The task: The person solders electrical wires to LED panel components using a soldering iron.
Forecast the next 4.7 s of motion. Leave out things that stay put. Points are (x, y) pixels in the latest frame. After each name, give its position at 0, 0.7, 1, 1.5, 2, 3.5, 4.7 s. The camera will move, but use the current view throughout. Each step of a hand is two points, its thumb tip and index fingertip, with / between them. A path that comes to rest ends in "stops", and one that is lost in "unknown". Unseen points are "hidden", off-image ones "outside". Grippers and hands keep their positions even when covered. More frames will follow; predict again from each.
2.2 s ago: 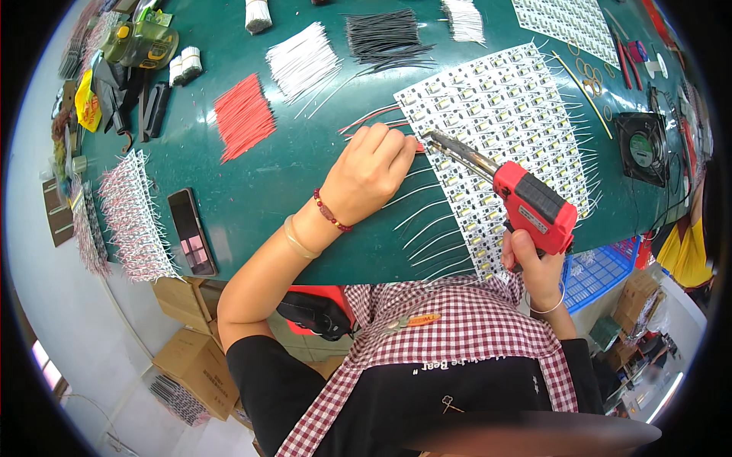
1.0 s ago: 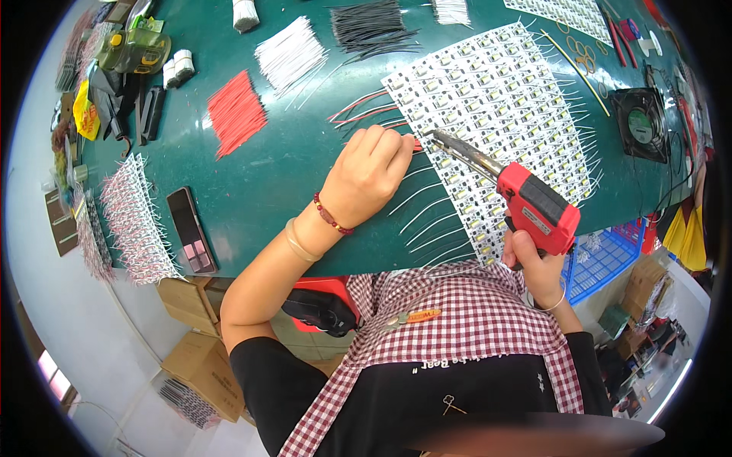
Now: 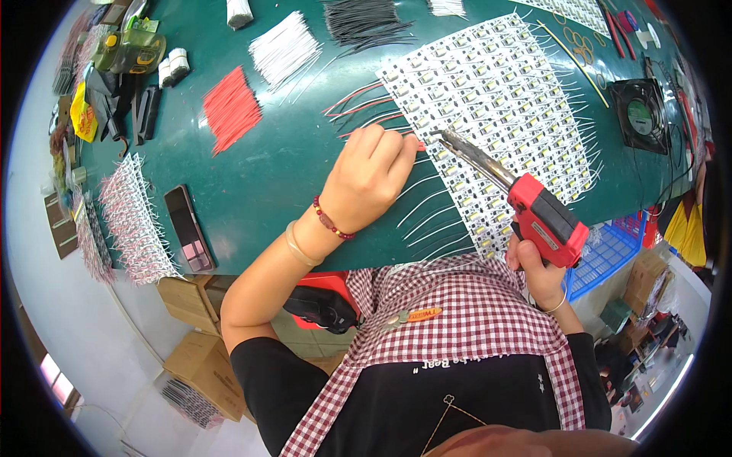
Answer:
red soldering gun: (534, 207) (523, 211) (532, 210) (533, 221) (522, 222) (530, 235) (526, 234)
small bunch of red wires: (419, 144) (423, 152) (422, 151) (430, 164) (428, 164) (436, 178) (434, 176)
left hand: (400, 161)/(413, 138) (406, 166)/(419, 144) (405, 166)/(418, 144) (411, 176)/(425, 157) (413, 175)/(424, 156) (419, 190)/(433, 172) (416, 186)/(429, 171)
right hand: (517, 244)/(516, 215) (501, 252)/(501, 234) (515, 248)/(512, 222) (520, 256)/(516, 227) (508, 255)/(506, 243) (511, 268)/(506, 262) (505, 267)/(502, 246)

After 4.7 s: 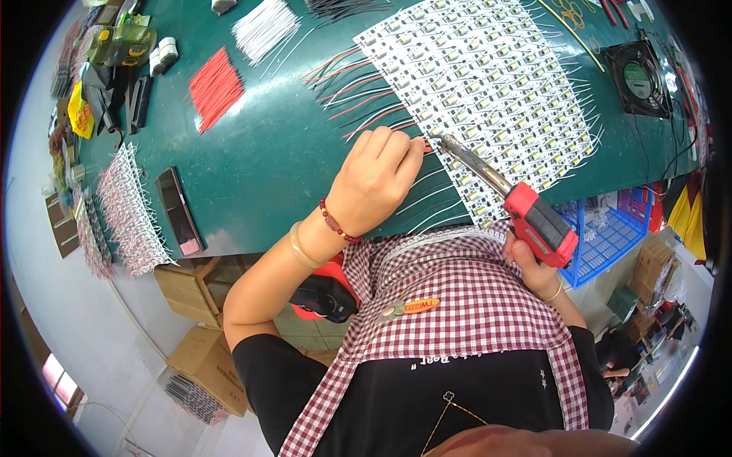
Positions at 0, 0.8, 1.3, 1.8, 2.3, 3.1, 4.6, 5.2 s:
red soldering gun: (530, 211) (547, 218) (530, 221) (529, 221) (537, 221) (530, 231) (533, 241) (528, 242)
small bunch of red wires: (427, 147) (430, 153) (432, 158) (431, 155) (430, 154) (438, 167) (441, 181) (438, 178)
left hand: (408, 159)/(421, 142) (411, 166)/(424, 147) (421, 169)/(423, 154) (418, 169)/(422, 153) (415, 165)/(425, 149) (419, 179)/(431, 162) (418, 187)/(432, 180) (416, 189)/(434, 177)
right hand: (508, 248)/(505, 226) (533, 255)/(523, 215) (510, 251)/(507, 246) (505, 254)/(504, 239) (514, 253)/(508, 246) (506, 265)/(505, 254) stops

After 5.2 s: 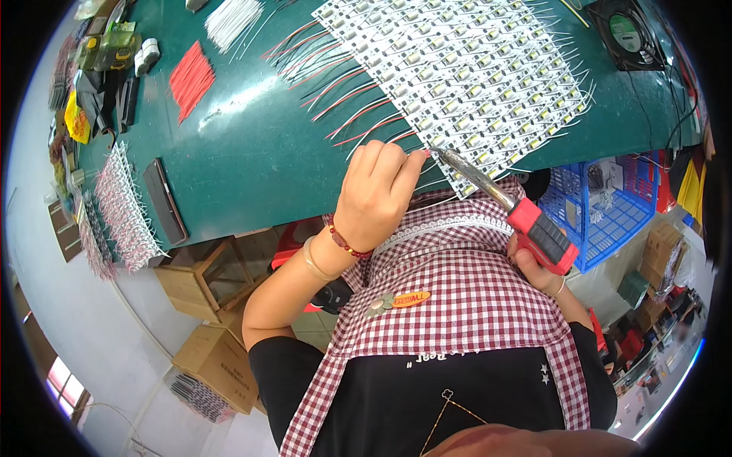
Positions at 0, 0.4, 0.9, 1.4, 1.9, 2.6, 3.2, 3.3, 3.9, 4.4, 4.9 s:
left hand: (402, 167)/(420, 153) (401, 166)/(420, 154) (397, 160)/(402, 156) (399, 161)/(407, 155) (403, 159)/(410, 152) (400, 156)/(407, 150) (406, 178)/(422, 166) stops

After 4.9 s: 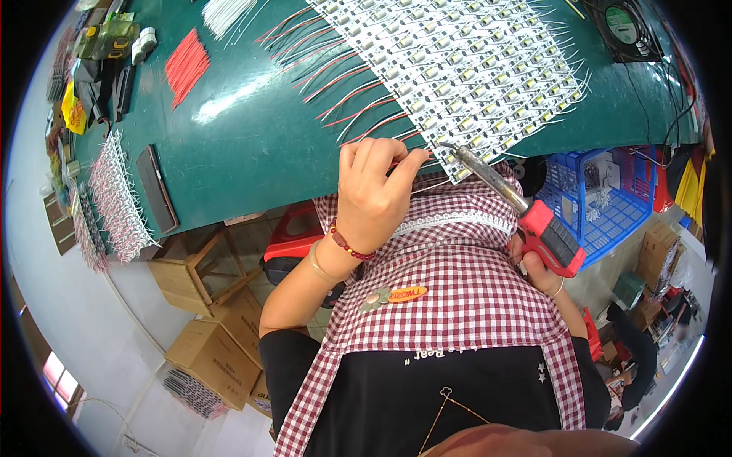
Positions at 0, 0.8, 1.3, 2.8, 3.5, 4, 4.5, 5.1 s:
red soldering gun: (541, 225) (541, 229) (540, 235) (542, 242) (538, 243) (550, 237) (614, 129) (578, 57)
small bunch of red wires: (428, 154) (437, 168) (435, 165) (442, 174) (441, 175) (439, 174) (396, 166) (189, 69)
left hand: (405, 167)/(423, 154) (417, 175)/(433, 166) (416, 173)/(432, 163) (420, 181)/(438, 172) (423, 181)/(437, 172) (421, 179)/(436, 172) (383, 162)/(379, 164) (197, 64)/(190, 66)
right hand: (512, 257)/(512, 245) (517, 261)/(513, 252) (515, 264)/(516, 256) (521, 268)/(520, 262) (520, 267)/(521, 258) (529, 270)/(521, 244) (613, 161)/(579, 128) (585, 76)/(552, 66)

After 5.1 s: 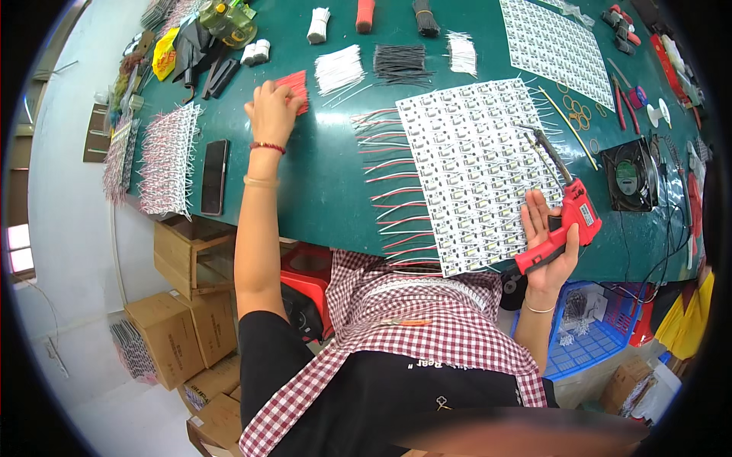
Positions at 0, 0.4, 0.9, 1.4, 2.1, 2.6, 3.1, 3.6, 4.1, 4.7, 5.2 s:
red soldering gun: (576, 208) (575, 207) (569, 225) (568, 228) (572, 207) (573, 209) (573, 211) (574, 213) (575, 214) (574, 217) hidden
white LED panel with wires: (480, 169) (477, 170) (466, 184) stops
left hand: (300, 99)/(293, 96) (453, 221)/(461, 205) (407, 163)/(408, 144) (407, 120)/(401, 114) (407, 116)/(404, 114) (397, 118)/(396, 114) (386, 120)/(371, 125) (376, 134)/(365, 137) (408, 137)/(398, 134) (422, 137)/(411, 134) (378, 146)/(369, 146)
right hand: (577, 223)/(555, 212) (576, 224)/(553, 216) (569, 244)/(545, 235) (568, 248)/(544, 238) (574, 225)/(551, 217) unknown

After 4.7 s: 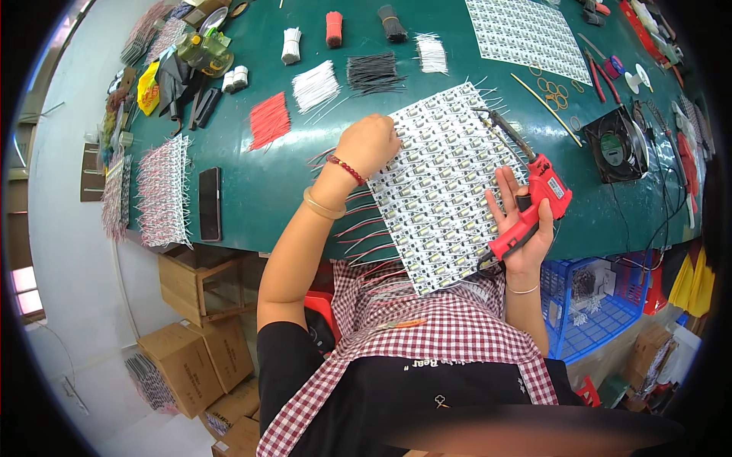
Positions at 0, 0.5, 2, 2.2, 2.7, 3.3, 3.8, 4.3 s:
left hand: (394, 139)/(383, 139) (354, 153)/(346, 154) (395, 161)/(389, 164) (367, 182)/(361, 186) (402, 182)/(394, 182) (417, 193)/(410, 192) (417, 206)/(411, 202) (390, 220)/(384, 219)

